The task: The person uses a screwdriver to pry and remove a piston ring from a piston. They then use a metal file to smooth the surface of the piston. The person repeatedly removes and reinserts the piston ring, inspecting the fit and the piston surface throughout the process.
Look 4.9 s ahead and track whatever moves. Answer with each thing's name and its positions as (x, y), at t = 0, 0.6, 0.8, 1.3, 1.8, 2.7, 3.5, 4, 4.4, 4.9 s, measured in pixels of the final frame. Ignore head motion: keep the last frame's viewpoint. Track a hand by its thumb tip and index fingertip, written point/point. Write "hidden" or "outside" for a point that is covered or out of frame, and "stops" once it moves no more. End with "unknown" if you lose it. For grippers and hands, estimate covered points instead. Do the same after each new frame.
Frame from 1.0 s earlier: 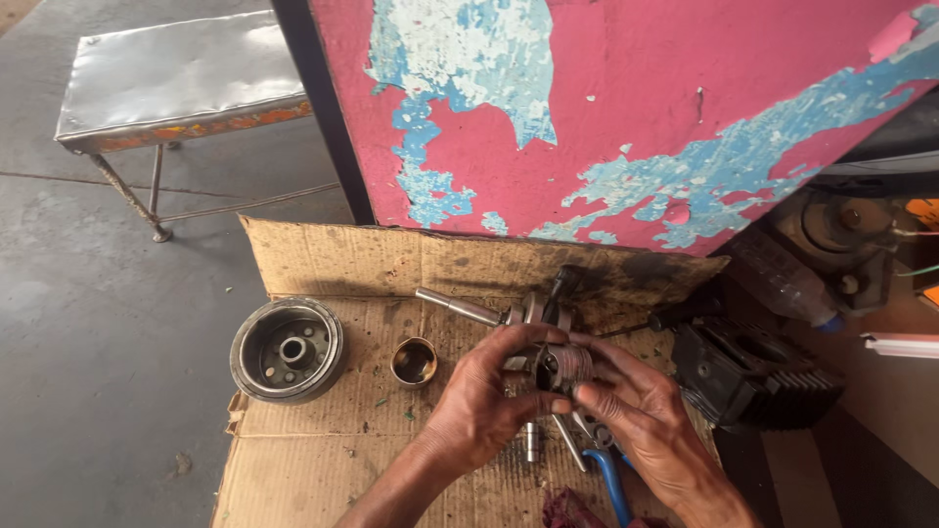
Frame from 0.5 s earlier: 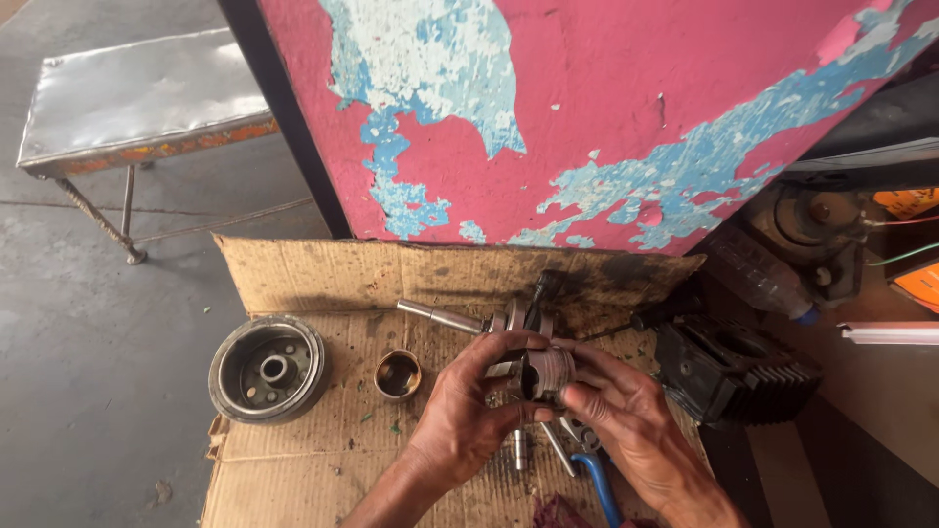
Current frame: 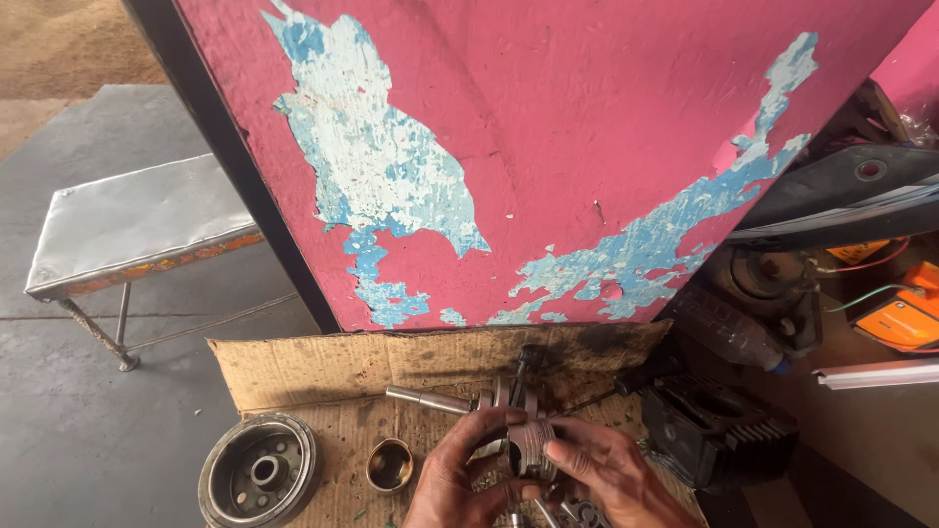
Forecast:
grooved metal piston: (531, 447) (522, 442) (524, 439) (525, 435) (530, 405) (513, 423) (535, 430) (621, 431) (570, 422) (531, 405)
left hand: (540, 489)/(528, 415) (524, 475)/(509, 406) (528, 475)/(512, 403) (531, 476)/(518, 407) (536, 443)/(509, 363) (519, 481)/(507, 359) (528, 487)/(526, 361) (638, 527)/(602, 361) (590, 481)/(531, 336) (536, 454)/(507, 332)
right hand: (551, 438)/(532, 426) (545, 439)/(527, 420) (548, 456)/(528, 402) (549, 449)/(529, 402) (552, 424)/(538, 382) (519, 476)/(496, 394) (567, 493)/(530, 395) (671, 481)/(603, 373) (609, 512)/(582, 354) (565, 444)/(526, 363)

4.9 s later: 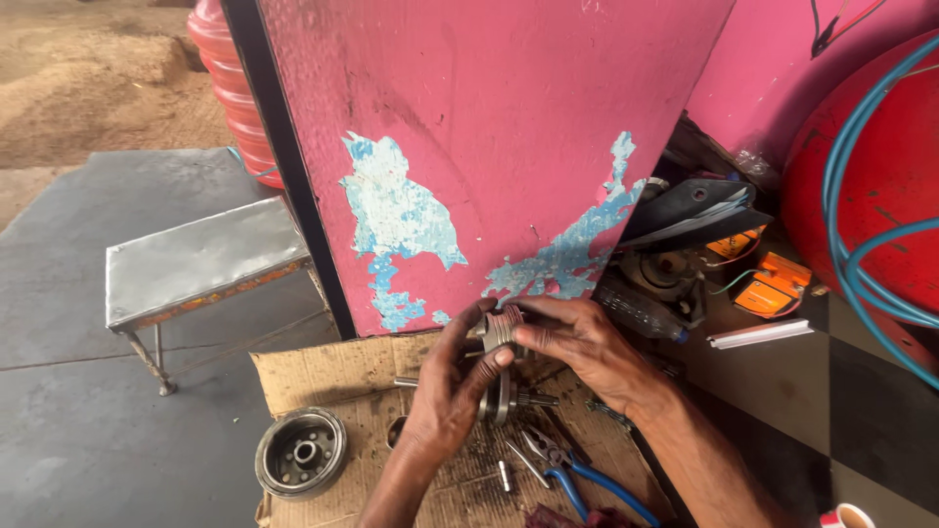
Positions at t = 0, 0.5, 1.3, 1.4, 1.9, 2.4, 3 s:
left hand: (508, 350)/(486, 299) (507, 347)/(490, 306) (500, 350)/(488, 316) stops
right hand: (521, 335)/(498, 311) (522, 357)/(512, 309) (519, 361)/(510, 315) (519, 359)/(508, 311) (522, 357)/(505, 322) (527, 355)/(513, 319) (516, 378)/(510, 309)

